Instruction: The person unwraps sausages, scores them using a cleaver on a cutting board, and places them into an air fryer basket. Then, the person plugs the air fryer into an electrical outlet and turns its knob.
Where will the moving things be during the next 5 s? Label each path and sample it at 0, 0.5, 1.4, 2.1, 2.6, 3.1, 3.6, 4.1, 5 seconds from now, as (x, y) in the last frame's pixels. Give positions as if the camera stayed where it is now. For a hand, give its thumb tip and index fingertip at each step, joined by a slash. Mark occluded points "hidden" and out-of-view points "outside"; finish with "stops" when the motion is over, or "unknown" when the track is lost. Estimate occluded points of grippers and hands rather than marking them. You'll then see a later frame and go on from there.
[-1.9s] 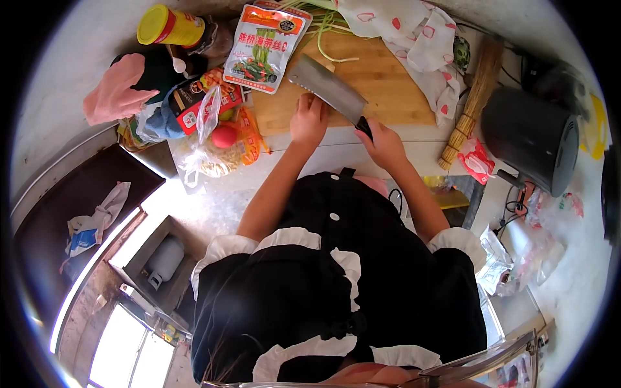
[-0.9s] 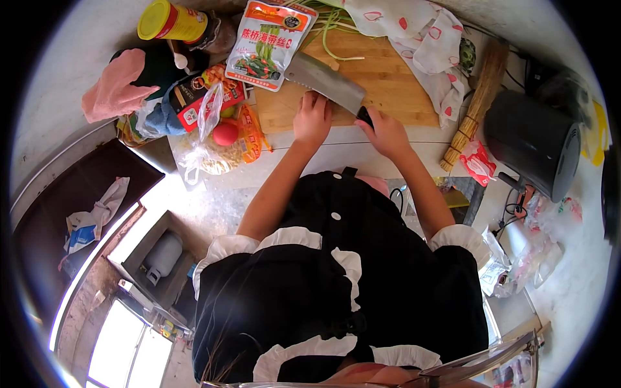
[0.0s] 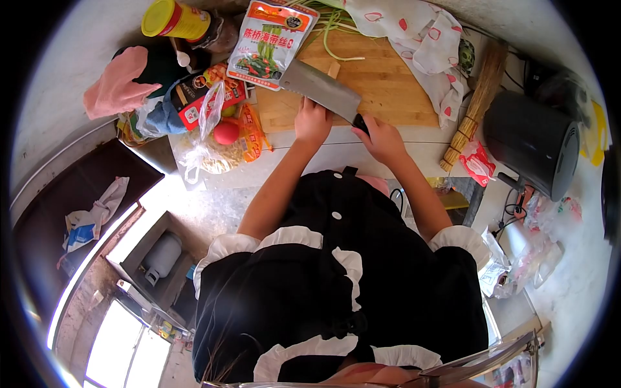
steel cleaver with black handle: (325, 91) (325, 92) (323, 89) (319, 98) (319, 97) (319, 96) (319, 96) (319, 99) (318, 106)
left hand: (329, 109)/(326, 98) (329, 110)/(326, 98) (328, 114)/(325, 105) (327, 117)/(324, 104) (327, 116)/(324, 105) (327, 116)/(324, 105) (326, 117)/(325, 107) stops
right hand: (355, 130)/(366, 122) (354, 130)/(366, 121) (352, 127)/(363, 119) (348, 136)/(360, 126) (348, 135)/(361, 126) (348, 133)/(360, 123) (348, 133)/(360, 124) (347, 137)/(359, 126) (345, 144)/(358, 134)

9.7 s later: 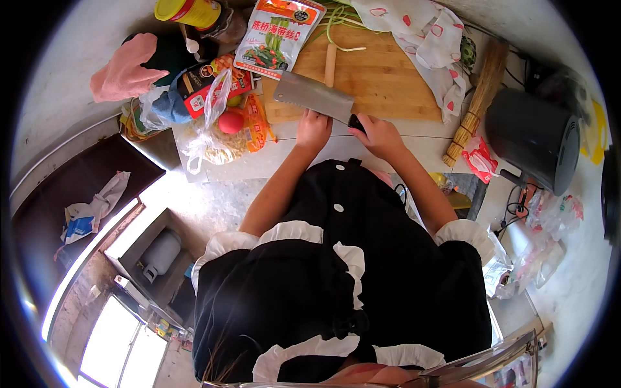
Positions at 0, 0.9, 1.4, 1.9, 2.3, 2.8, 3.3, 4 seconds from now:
steel cleaver with black handle: (318, 98) (320, 106) (319, 109) (318, 106) (318, 106) (329, 129) (323, 118) (321, 114)
left hand: (330, 116)/(329, 108) (331, 125)/(330, 113) (331, 127)/(332, 116) (330, 127)/(329, 117) (330, 127)/(329, 117) (329, 130)/(328, 108) (329, 132)/(329, 123) (330, 130)/(329, 123)
right hand: (350, 132)/(362, 122) (351, 142)/(360, 128) (350, 145)/(360, 134) (350, 140)/(360, 128) (350, 142)/(360, 131) (360, 166)/(370, 156) (354, 154)/(364, 143) (352, 148)/(363, 140)

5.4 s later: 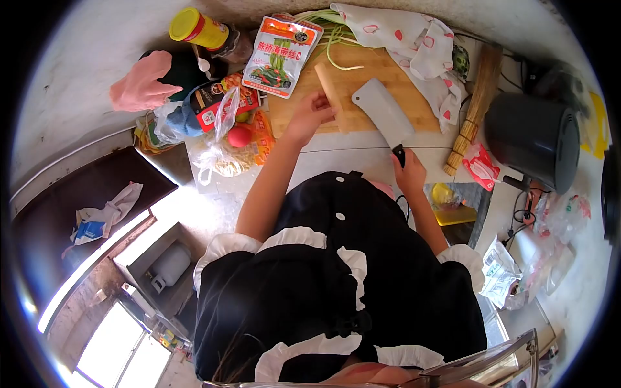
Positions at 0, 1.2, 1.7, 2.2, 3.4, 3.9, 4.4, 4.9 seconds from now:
steel cleaver with black handle: (385, 115) (366, 104) stops
peeled pale sausage: (332, 97) (417, 167) (479, 216) (479, 196) (538, 218) (527, 185) (529, 227) (529, 227)
black air fryer basket: (519, 174) (519, 174) (528, 171) (530, 185) (525, 201) (525, 202) (523, 201) (521, 223)
left hand: (335, 109)/(334, 95) (412, 183)/(415, 166) (474, 221)/(475, 211) (480, 198)/(483, 171) (528, 220)/(541, 210) (515, 187)/(523, 178) (516, 232)/(517, 222) (506, 236)/(505, 228)
right hand: (393, 156)/(404, 150) (508, 192)/(517, 199) (526, 181)/(522, 181) (522, 205)/(520, 203) (513, 229)/(512, 227) (513, 230)/(512, 227) (511, 229)/(511, 226) (507, 251)/(505, 250)

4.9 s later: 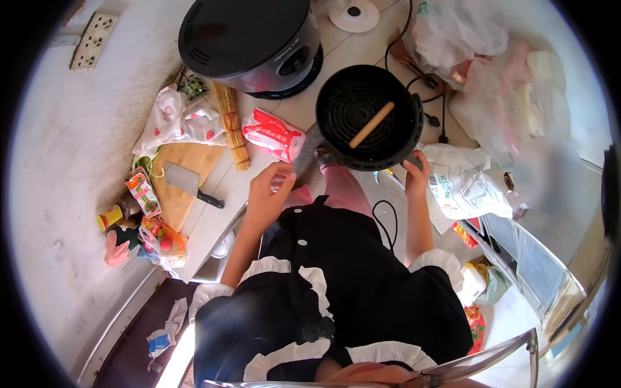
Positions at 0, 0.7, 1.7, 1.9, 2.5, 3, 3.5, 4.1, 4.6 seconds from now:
black air fryer basket: (368, 116) (374, 98) (355, 110) stops
sausage in orange wrapper: hidden hidden hidden hidden hidden hidden hidden (141, 242) (133, 284)
orange plastic sausage package: (175, 241) (175, 241) (175, 241) (175, 241) (175, 241) (175, 241) (175, 241) (145, 242) (117, 267)
left hand: (293, 177)/(290, 169) (275, 195)/(276, 191) (166, 256)/(168, 255) (156, 256)/(156, 255) (156, 250)/(157, 248) (158, 243)/(158, 238) (158, 241)/(155, 235) (143, 253)/(142, 251) (133, 287)/(126, 281)
right hand: (405, 161)/(408, 159) (405, 143)/(413, 135) (211, 226)/(209, 216) (198, 225)/(197, 215) (189, 208)/(187, 199) (178, 226)/(176, 218) (193, 231)/(191, 224) (186, 237)/(182, 231) (140, 285)/(131, 278)

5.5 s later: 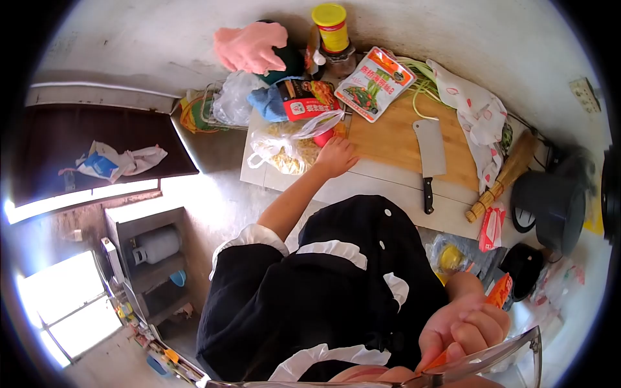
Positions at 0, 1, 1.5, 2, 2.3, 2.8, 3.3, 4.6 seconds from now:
sausage in orange wrapper: (470, 325) (460, 352) (447, 341) (441, 327) (436, 328) (430, 377) (437, 213) (465, 174)
orange plastic sausage package: (340, 135) (343, 152) stops
left hand: (357, 159)/(349, 151) (367, 174)/(366, 171) (394, 192)/(400, 186) (395, 190)/(398, 187) (396, 190)/(400, 189) (395, 189)/(399, 189) (406, 193)/(414, 172) (398, 216)/(403, 217)
right hand: (420, 370)/(457, 341) (401, 385)/(446, 365) (391, 385)/(421, 363) (415, 365)/(419, 363) (420, 375)/(416, 364) outside/(406, 379) (453, 216)/(418, 204) (497, 160)/(476, 155)

